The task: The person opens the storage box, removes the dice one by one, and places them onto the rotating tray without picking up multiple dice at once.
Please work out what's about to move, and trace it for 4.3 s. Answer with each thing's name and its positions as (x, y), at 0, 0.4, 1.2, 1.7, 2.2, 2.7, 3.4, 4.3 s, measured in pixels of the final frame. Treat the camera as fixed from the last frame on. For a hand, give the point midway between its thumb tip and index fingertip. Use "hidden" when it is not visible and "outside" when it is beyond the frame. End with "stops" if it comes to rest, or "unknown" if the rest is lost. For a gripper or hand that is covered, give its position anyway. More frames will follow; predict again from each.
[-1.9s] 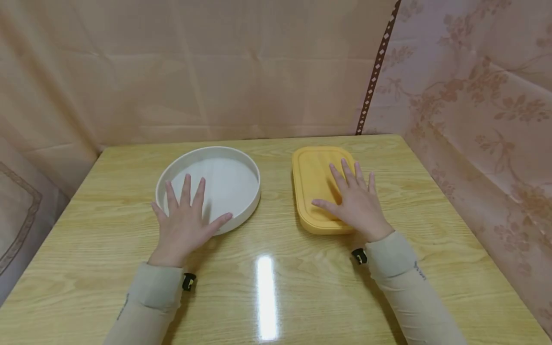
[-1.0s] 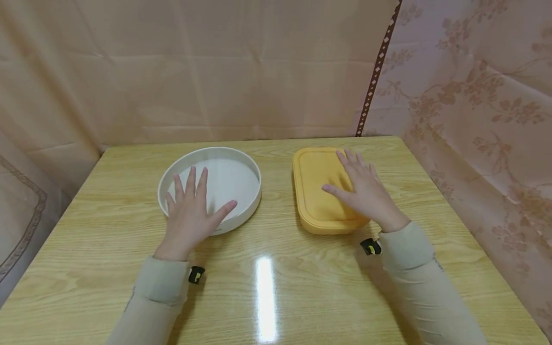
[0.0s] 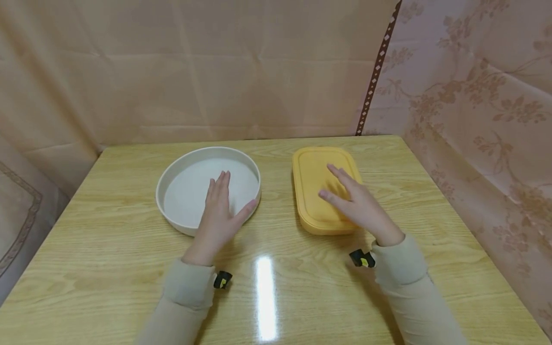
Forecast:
left hand: (243, 187) (261, 194) (290, 200) (295, 205) (299, 209) (304, 213) (304, 218) (305, 220)
right hand: (325, 176) (318, 192) (309, 208) (312, 214) (311, 220) stops

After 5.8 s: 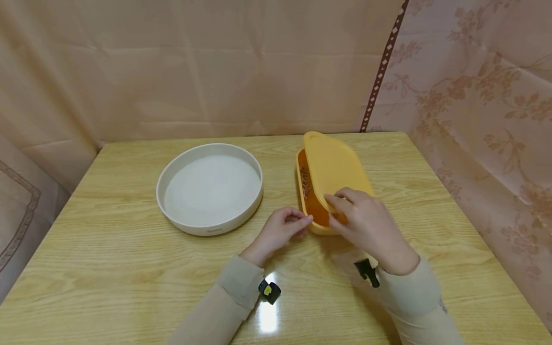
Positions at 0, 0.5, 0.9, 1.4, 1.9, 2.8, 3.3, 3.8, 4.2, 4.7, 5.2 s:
yellow plastic box lid: (336, 174) (350, 160) (369, 162) (387, 159) (397, 162) (396, 177) (396, 180) (395, 181) (394, 183) (392, 185) (390, 187)
right hand: (329, 205) (363, 181) (387, 173) (418, 171) (432, 178) (431, 194) (432, 201) (433, 202) (431, 204) stops

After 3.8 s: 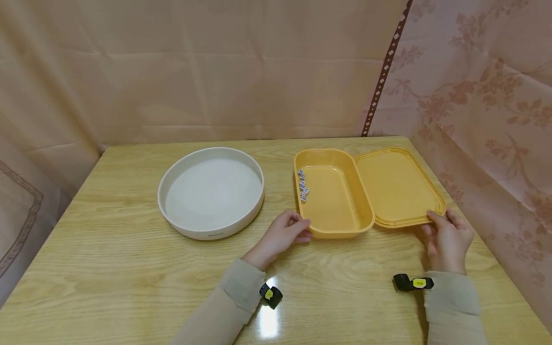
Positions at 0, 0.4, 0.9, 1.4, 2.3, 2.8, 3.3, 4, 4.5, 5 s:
yellow plastic box lid: (397, 186) (396, 188) (394, 190) (392, 192) (388, 194) stops
left hand: (308, 223) (308, 224) (308, 223) (308, 223) (308, 224) (308, 223) (307, 223) (288, 206) (263, 182) (242, 173)
right hand: (435, 207) (433, 208) (433, 209) (433, 213) (428, 220) (428, 220) (432, 213) (422, 181) (406, 149) (399, 121)

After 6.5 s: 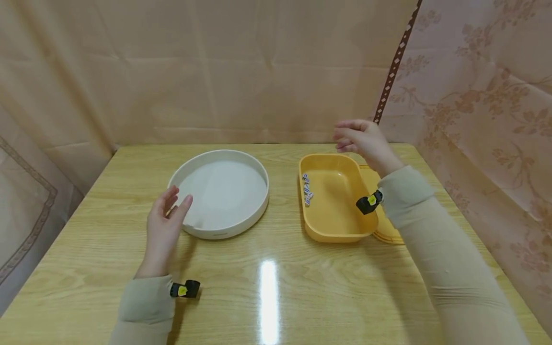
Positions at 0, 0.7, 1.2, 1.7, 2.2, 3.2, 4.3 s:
left hand: (183, 189) (175, 196) (179, 201) (184, 206) stops
right hand: (336, 128) (323, 154) (313, 168) (311, 180) (307, 195) (307, 202) (307, 207)

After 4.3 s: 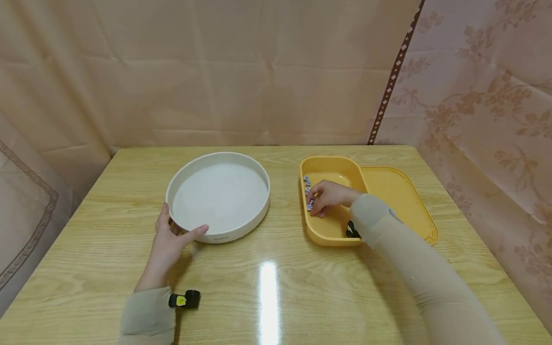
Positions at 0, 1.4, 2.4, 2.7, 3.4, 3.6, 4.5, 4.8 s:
small white and blue die: (310, 202) (307, 180) (291, 168) (282, 165) (258, 168) (249, 172) (230, 183) (226, 187)
right hand: (310, 210) (310, 188) (291, 170) (282, 168) (258, 172) (250, 176) (231, 187) (227, 190)

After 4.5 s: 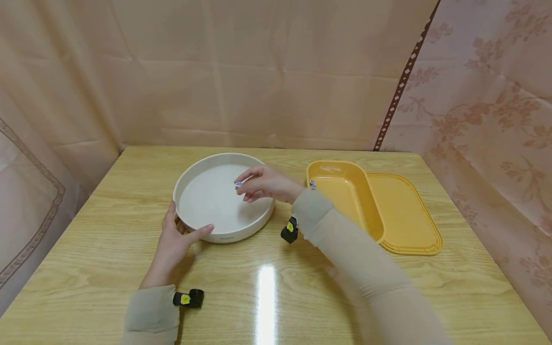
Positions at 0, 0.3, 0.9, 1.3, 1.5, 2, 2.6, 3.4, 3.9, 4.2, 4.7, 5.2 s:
small white and blue die: (238, 184) (234, 188) (230, 195) (226, 200) (223, 201) (224, 203) (225, 205) (224, 209) stops
right hand: (239, 187) (234, 190) (230, 197) (226, 201) (223, 204) (223, 206) (224, 209) (223, 209) (225, 200) (227, 197) (227, 190) (243, 176)

